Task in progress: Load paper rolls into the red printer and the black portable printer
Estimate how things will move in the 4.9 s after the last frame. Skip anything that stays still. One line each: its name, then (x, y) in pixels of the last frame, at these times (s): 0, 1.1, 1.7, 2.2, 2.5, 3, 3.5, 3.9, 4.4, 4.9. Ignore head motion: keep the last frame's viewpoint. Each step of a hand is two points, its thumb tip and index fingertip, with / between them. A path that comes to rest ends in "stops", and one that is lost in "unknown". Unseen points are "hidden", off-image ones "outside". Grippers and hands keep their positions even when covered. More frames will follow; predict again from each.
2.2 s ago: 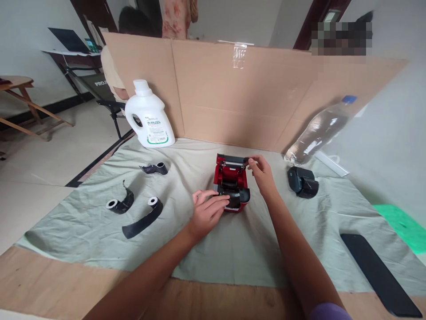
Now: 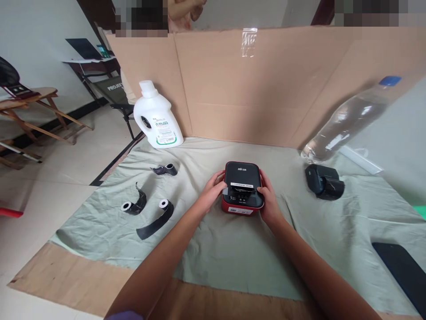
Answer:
red printer with black lid: (242, 188) (242, 188) (238, 188) (164, 156) stops
black portable printer: (324, 181) (324, 181) (324, 181) (324, 181) (324, 181) (324, 181) (323, 182) (305, 185) (242, 193) (243, 192)
black paper roll with white core: (167, 170) (159, 192) (157, 196) stops
left hand: (227, 185)/(228, 171) (162, 192)/(161, 185) (221, 190)/(225, 186) (145, 156)/(148, 163) (143, 154)/(148, 159) (120, 183)/(126, 176) (252, 256)/(261, 236) (257, 270)/(266, 243) (258, 274)/(265, 244) (228, 193)/(231, 188)
right hand: (257, 187)/(258, 168) (261, 186)/(257, 173) (241, 207)/(255, 179) unknown

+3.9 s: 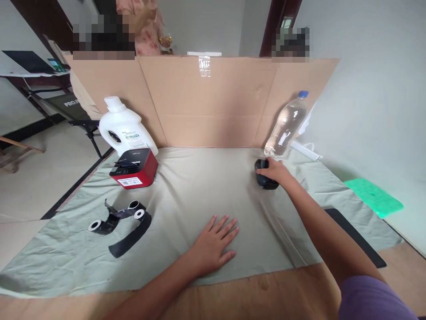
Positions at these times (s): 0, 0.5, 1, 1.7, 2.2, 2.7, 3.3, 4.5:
black portable printer: (266, 174) (217, 190) (216, 189) (218, 188) (218, 188) (218, 188) (220, 188) (218, 184)
left hand: (235, 254)/(241, 229) (236, 257)/(240, 230) (203, 191)/(206, 187) (207, 186)/(207, 184) (207, 187)/(205, 186) (208, 186)/(205, 187) (212, 181)/(212, 171) (210, 175)/(208, 171)
right hand: (256, 170)/(265, 163) (207, 189)/(215, 177) (229, 175)/(229, 171) (229, 178)/(225, 176) stops

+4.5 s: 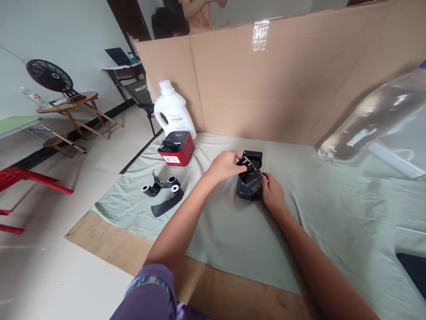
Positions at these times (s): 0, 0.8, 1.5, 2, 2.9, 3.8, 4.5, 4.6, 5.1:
black portable printer: (250, 180) (245, 179) (243, 175) (243, 175) (243, 175) (245, 182) stops
black paper roll with white core: (151, 189) (151, 189) (140, 179) (252, 183) (248, 178) (248, 186) hidden hidden hidden
black paper roll with white core: (247, 166) (196, 198) stops
left hand: (243, 169)/(241, 164) (178, 200)/(173, 204) (150, 184)/(148, 179) (261, 201)/(255, 186) (258, 221)/(263, 231) (237, 199)/(247, 190) (237, 203)/(250, 197) stops
right hand: (264, 177)/(260, 174) (264, 178)/(261, 174) (263, 176)/(263, 171) (259, 183)/(256, 175) (255, 173)/(252, 170) (253, 171)/(254, 167) (255, 173)/(253, 166) (254, 174)/(252, 167) (252, 178)/(251, 168)

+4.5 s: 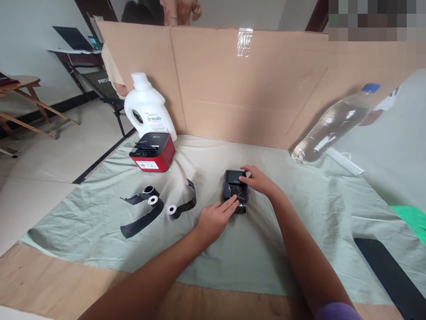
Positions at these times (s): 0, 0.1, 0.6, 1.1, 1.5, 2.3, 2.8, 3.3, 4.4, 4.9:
red printer with black lid: (153, 152) (153, 152) (153, 152) (153, 152) (153, 152) (153, 152) (154, 152) (163, 141) (239, 186) (240, 186)
black portable printer: (235, 188) (235, 188) (236, 188) (233, 189) (277, 174) (309, 179) stops
left hand: (225, 210)/(237, 202) (226, 210)/(237, 202) (228, 211)/(238, 202) (225, 202)/(221, 179) (270, 186)/(266, 166) (278, 194)/(278, 176) (139, 143)/(139, 149) (149, 149)/(148, 140) (227, 205)/(226, 187) (226, 194)/(225, 192)
right hand: (240, 176)/(239, 169) (240, 178)/(237, 170) (239, 182)/(236, 171) (248, 182)/(240, 182) (300, 170)/(283, 170) (339, 176)/(337, 171) (173, 167)/(177, 153) (167, 160)/(177, 131) (240, 205)/(259, 180) (240, 205)/(258, 180)

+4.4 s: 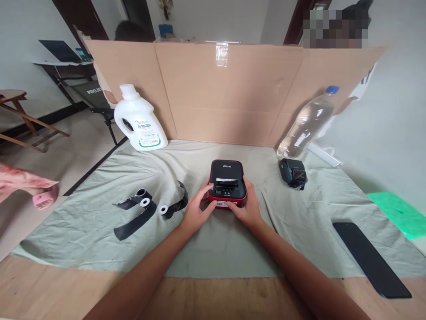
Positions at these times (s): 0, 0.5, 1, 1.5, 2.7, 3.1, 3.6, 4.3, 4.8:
black paper roll with white core: hidden hidden (225, 185) (227, 183) (141, 167) (143, 172) stops
black paper roll with white core: (137, 196) (137, 196) (137, 196) (137, 196) (137, 196) (137, 196) (137, 196) (137, 198) (172, 174)
left hand: (215, 201)/(213, 184) (213, 191)/(213, 189) (212, 199)/(213, 185) (221, 208)/(225, 196) (217, 205)/(213, 183) (214, 201)/(214, 183) (216, 201)/(215, 183) (215, 202)/(214, 185) (214, 205)/(214, 185)
right hand: (227, 200)/(243, 175) (227, 200)/(242, 176) (241, 194)/(240, 177) (236, 176)/(230, 178) (145, 165)/(148, 157) (145, 172)/(149, 162) (149, 204)/(136, 207) (137, 197)/(136, 191) (172, 170)/(175, 155)

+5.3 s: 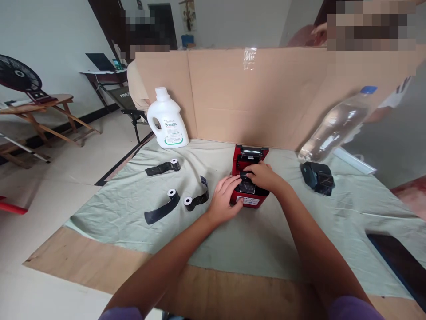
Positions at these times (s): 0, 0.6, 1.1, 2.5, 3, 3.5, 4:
left hand: (241, 198)/(243, 180) (251, 193)/(255, 186) (248, 190)/(252, 184) (238, 177)/(238, 164) stops
right hand: (248, 174)/(242, 174) (267, 148)/(264, 149) (265, 177)/(264, 165) (264, 179)/(262, 165) stops

